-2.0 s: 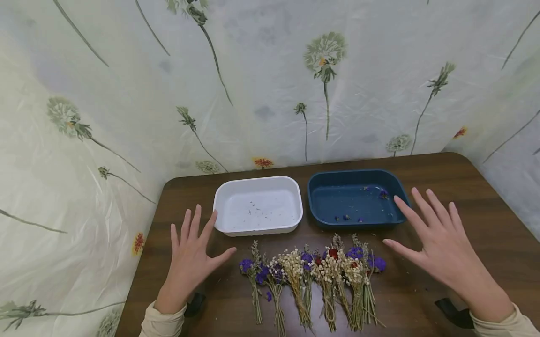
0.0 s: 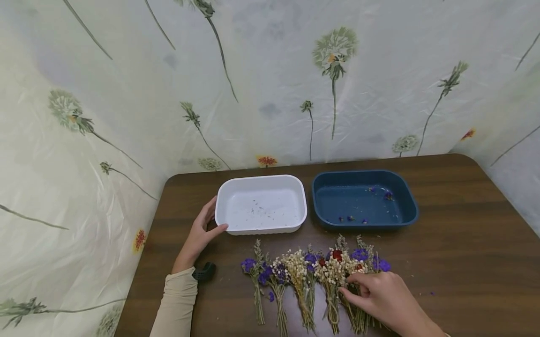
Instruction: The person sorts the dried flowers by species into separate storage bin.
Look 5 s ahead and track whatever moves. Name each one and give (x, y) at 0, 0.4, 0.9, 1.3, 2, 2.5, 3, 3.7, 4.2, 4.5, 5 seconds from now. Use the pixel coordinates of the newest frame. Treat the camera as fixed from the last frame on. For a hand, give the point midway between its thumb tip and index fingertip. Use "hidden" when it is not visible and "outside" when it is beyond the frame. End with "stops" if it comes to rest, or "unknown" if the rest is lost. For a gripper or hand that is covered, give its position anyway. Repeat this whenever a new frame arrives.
dried bouquet of white and red flowers: (343, 279) (344, 278) (346, 276) (347, 276) (350, 276) (355, 280) (359, 278) (350, 274) (351, 272) (352, 273) (354, 269)
right hand: (351, 284) (352, 283) (356, 282) (357, 283) (358, 284) (362, 285) (363, 280) (360, 275) (361, 278) (360, 279) (366, 271)

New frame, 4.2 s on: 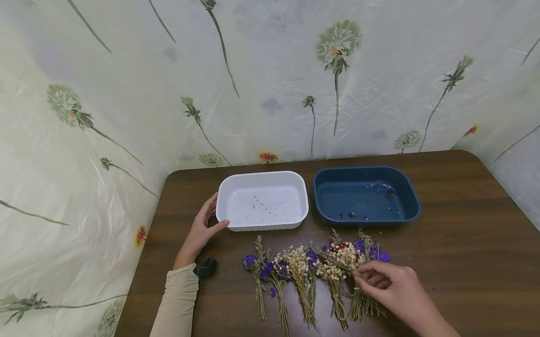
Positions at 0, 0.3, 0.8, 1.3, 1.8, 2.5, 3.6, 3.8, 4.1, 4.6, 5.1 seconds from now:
dried bouquet of white and red flowers: (353, 269) (353, 270) (356, 265) (347, 249) (325, 227) (287, 197) (257, 194) (253, 196) (247, 199) (249, 207) (252, 211)
right hand: (362, 274) (362, 275) (367, 268) (358, 250) (334, 230) (302, 199) (271, 193) (267, 194) (262, 196) (264, 205) (267, 208)

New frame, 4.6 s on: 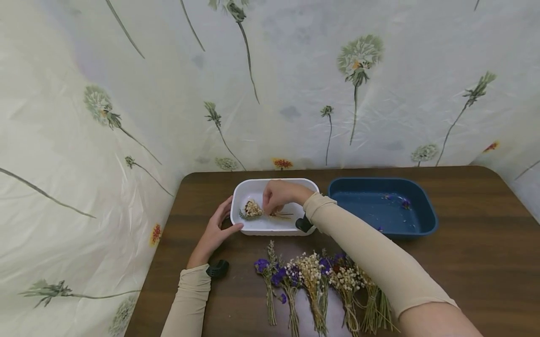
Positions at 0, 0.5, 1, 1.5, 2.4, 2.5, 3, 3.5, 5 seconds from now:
right hand: (277, 210) (280, 213) (279, 210) (279, 202) (309, 216) (313, 221) (325, 250) (329, 276) (324, 297)

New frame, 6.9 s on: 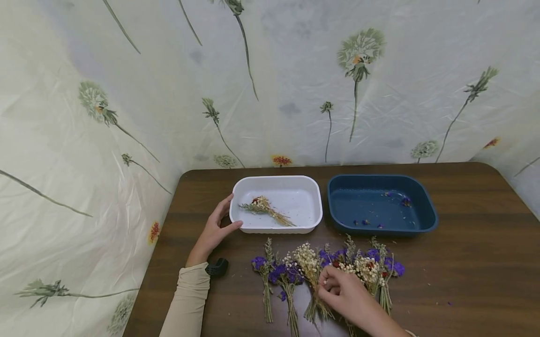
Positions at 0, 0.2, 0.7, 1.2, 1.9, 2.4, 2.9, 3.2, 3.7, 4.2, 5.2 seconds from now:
dried bouquet of cream baby's breath: (312, 277) (311, 277) (311, 277) (315, 275) (320, 271) (318, 267) (314, 254) (312, 243) (305, 222) (297, 206) (277, 195)
right hand: (327, 285) (325, 284) (324, 284) (329, 282) (336, 281) (336, 274) (331, 260) (329, 249) (323, 230) (314, 212) (295, 200)

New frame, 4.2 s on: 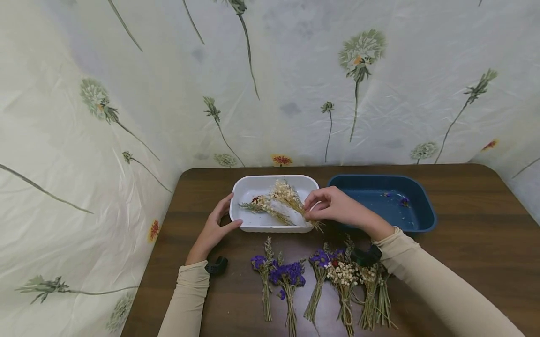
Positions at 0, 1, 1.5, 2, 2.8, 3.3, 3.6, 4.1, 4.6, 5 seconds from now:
dried bouquet of cream baby's breath: (297, 205) (278, 194) (272, 198) stops
right hand: (314, 212) (295, 199) (289, 201) (289, 201) (290, 203) (289, 202) (288, 198) (290, 189) (299, 190) (312, 200)

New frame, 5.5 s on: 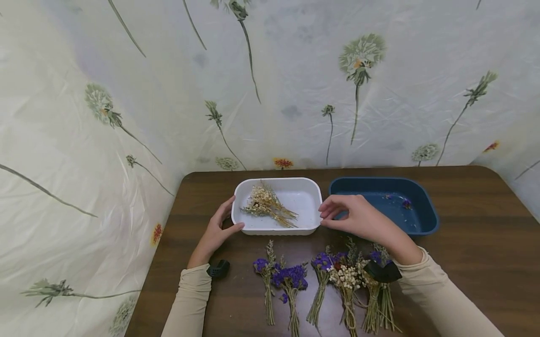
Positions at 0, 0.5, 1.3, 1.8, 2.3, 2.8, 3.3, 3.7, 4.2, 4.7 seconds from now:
right hand: (329, 217) (341, 240) (357, 268) (358, 290) (354, 299) (354, 298) (357, 296) (360, 297) (365, 296) (368, 298)

